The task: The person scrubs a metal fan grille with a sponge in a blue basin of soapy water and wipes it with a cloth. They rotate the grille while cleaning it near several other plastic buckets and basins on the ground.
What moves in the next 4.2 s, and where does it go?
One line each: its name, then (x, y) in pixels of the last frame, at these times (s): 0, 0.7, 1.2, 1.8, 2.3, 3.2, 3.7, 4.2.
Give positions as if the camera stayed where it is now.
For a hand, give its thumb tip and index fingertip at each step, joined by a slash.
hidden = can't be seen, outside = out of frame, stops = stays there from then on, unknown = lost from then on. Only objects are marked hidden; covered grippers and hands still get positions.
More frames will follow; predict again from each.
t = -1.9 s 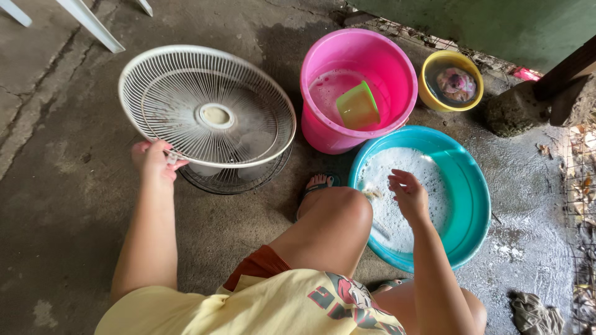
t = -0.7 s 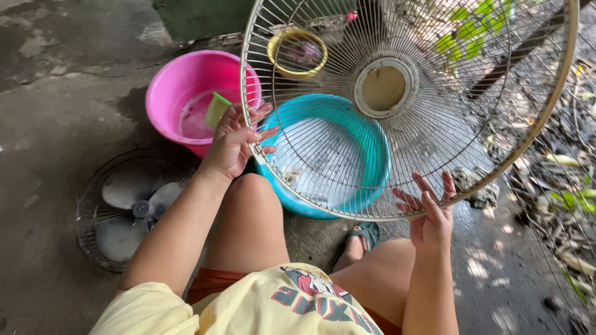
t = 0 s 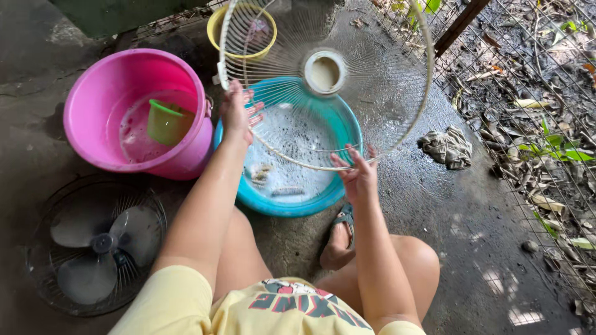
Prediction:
white wire fan grille: (326, 70) (258, 52) (281, 60) (435, 157) (420, 137) (402, 159) (399, 162) (399, 163)
white scrub brush: (287, 192) hidden hidden (404, 147) (381, 133) (389, 160) (364, 140) (375, 196)
round cream grille center cap: (324, 73) (259, 57) (278, 63) (430, 156) (415, 135) (401, 152) (395, 161) (397, 163)
left hand: (236, 83)/(239, 86) (198, 69)/(199, 65) (225, 69)/(227, 68) (391, 127)/(389, 123) (402, 104)/(392, 96) (369, 127)/(368, 126) (378, 117)/(378, 110) (358, 124)/(360, 112)
right hand: (356, 154)/(369, 145) (286, 192)/(292, 172) (326, 175)/(329, 172) (397, 147)/(409, 145) (378, 131)/(386, 129) (385, 154)/(402, 160) (366, 134)/(370, 134) (376, 192)/(388, 191)

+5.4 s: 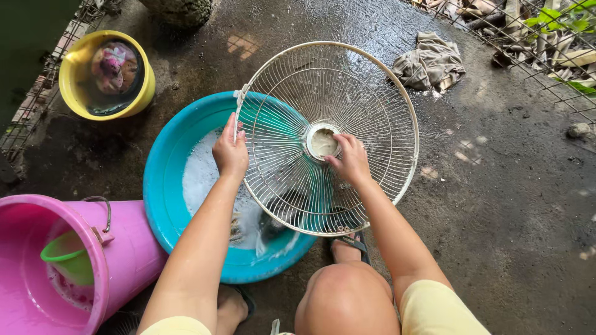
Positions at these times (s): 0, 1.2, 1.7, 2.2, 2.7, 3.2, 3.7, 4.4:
white wire fan grille: (326, 140) (325, 140) (320, 149) (307, 155) (305, 163) (305, 166) (305, 164) (124, 138)
round cream grille center cap: (323, 142) (321, 144) (317, 150) (305, 155) (307, 162) (303, 164) (296, 170) (287, 179)
left hand: (242, 134)/(233, 113) (245, 139)/(237, 118) (277, 207)/(251, 194) (257, 225)/(234, 197) (246, 223)/(226, 190) (245, 225)/(225, 193) (240, 221)/(222, 189) (91, 245)/(32, 224)
right hand: (325, 158)/(334, 135) (324, 156)/(332, 153) (320, 166)/(326, 161) (308, 170)/(314, 168) (309, 174)/(309, 168) (310, 165)/(310, 151) (329, 155)/(330, 141) (283, 242)/(280, 239)

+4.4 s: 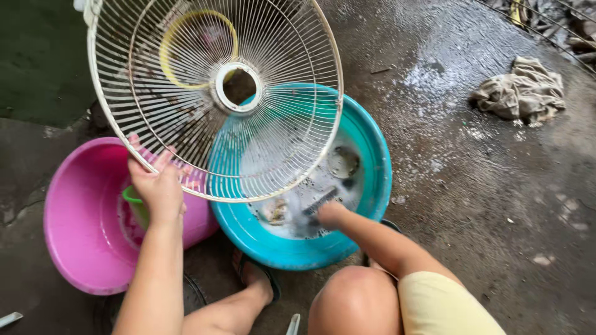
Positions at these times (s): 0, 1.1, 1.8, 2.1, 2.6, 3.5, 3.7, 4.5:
white wire fan grille: (219, 84) (379, 127) (384, 114) (387, 121) (405, 127) (421, 121) (408, 134) (402, 132)
white scrub brush: (320, 203) (368, 152) (427, 141) (375, 149) (340, 173) (386, 118) (344, 133) (334, 144)
left hand: (174, 171)/(136, 140) (307, 156)/(294, 131) (302, 131)/(295, 99) (308, 130)/(298, 108) (323, 109)/(317, 86) (345, 145)/(340, 130) (332, 124)/(336, 118) (323, 100)/(325, 90)
right hand: (324, 221)/(321, 218) (365, 169)/(377, 153) (413, 142)/(432, 138) (362, 160)/(380, 157) (343, 184)/(357, 172) (374, 129)/(393, 127) (336, 139)/(347, 133) (326, 156)/(344, 148)

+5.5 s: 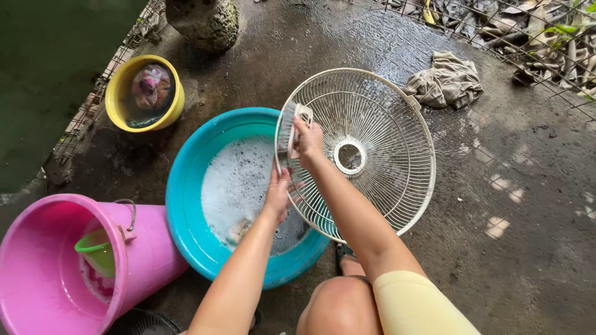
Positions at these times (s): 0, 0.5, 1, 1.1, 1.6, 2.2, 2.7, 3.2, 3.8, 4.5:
white wire fan grille: (354, 155) (344, 149) (333, 146) (332, 141) (339, 137) (356, 149) (350, 150) (340, 146) (345, 168) (346, 163)
white scrub brush: (298, 128) (286, 169) (292, 184) (334, 167) (316, 154) (326, 158) (295, 119) (290, 181) (290, 180) (274, 184)
left hand: (285, 169)/(277, 158) (266, 161)/(277, 153) (259, 155)/(255, 145) (257, 158)/(249, 145) (259, 144)/(249, 128) (300, 161)/(283, 142) (282, 175)/(270, 160) (272, 168)/(263, 151) (263, 166)/(261, 156) (252, 151)/(266, 153)
right hand: (294, 121)/(295, 130) (281, 163)/(286, 160) (288, 197)/(300, 186) (327, 175)/(343, 168) (314, 166)/(328, 158) (318, 165)/(335, 164) (295, 109)/(299, 118) (285, 182)/(296, 177) (291, 190)/(303, 180) (274, 178)/(274, 178)

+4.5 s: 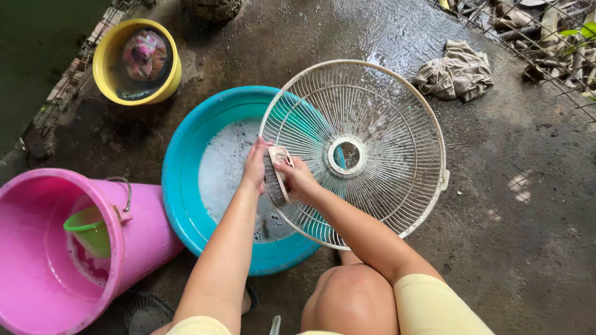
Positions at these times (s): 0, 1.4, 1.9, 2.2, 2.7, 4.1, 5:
white wire fan grille: (351, 154) (365, 140) (354, 133) (352, 131) (350, 135) (332, 132) (334, 128)
white scrub brush: (277, 172) (311, 146) (303, 147) (305, 159) (283, 179) (269, 165) (305, 159)
left hand: (255, 137)/(269, 140) (275, 168)/(277, 162) (269, 159)/(268, 150) (270, 141)/(270, 133) (261, 140)/(261, 132) (248, 159)/(242, 147) (249, 137)/(241, 125)
right hand: (277, 166)/(277, 166) (306, 154)/(320, 149) (306, 153)/(321, 148) (305, 170)/(318, 163) (284, 184)/(299, 176) (266, 171)/(277, 164) (300, 167)/(315, 158)

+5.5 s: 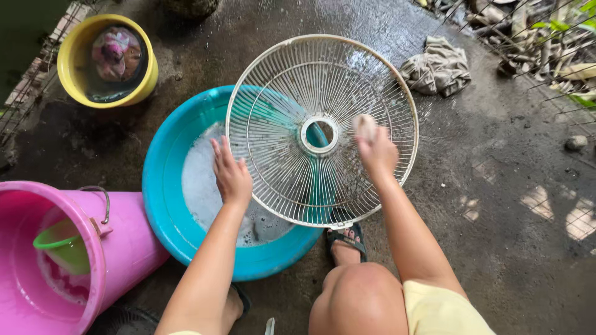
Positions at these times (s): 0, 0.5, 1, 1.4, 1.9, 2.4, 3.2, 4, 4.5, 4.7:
white wire fan grille: (321, 131) (323, 133) (295, 28) (278, 122) (281, 131) (282, 133) (293, 131) (394, 165) (389, 161) (371, 148)
white scrub brush: (365, 129) (426, 99) (343, 187) (280, 221) (267, 210) (229, 145) (329, 124) (406, 161) (416, 157) (410, 169)
left hand: (238, 156)/(219, 138) (306, 206)/(299, 203) (210, 58)/(226, 70) (215, 136)/(222, 141) (223, 168)/(233, 163) (230, 176)/(249, 182) (243, 143)/(256, 154) (373, 161)/(358, 166) (380, 138)/(374, 111) (367, 70)/(357, 93)
right hand: (359, 136)/(374, 139) (422, 117)/(436, 116) (355, 204)/(347, 187) (279, 222)/(287, 215) (276, 222)/(275, 215) (238, 154)/(245, 151) (319, 129)/(341, 101) (397, 179)/(415, 138) (411, 155)/(422, 143) (404, 167)/(424, 152)

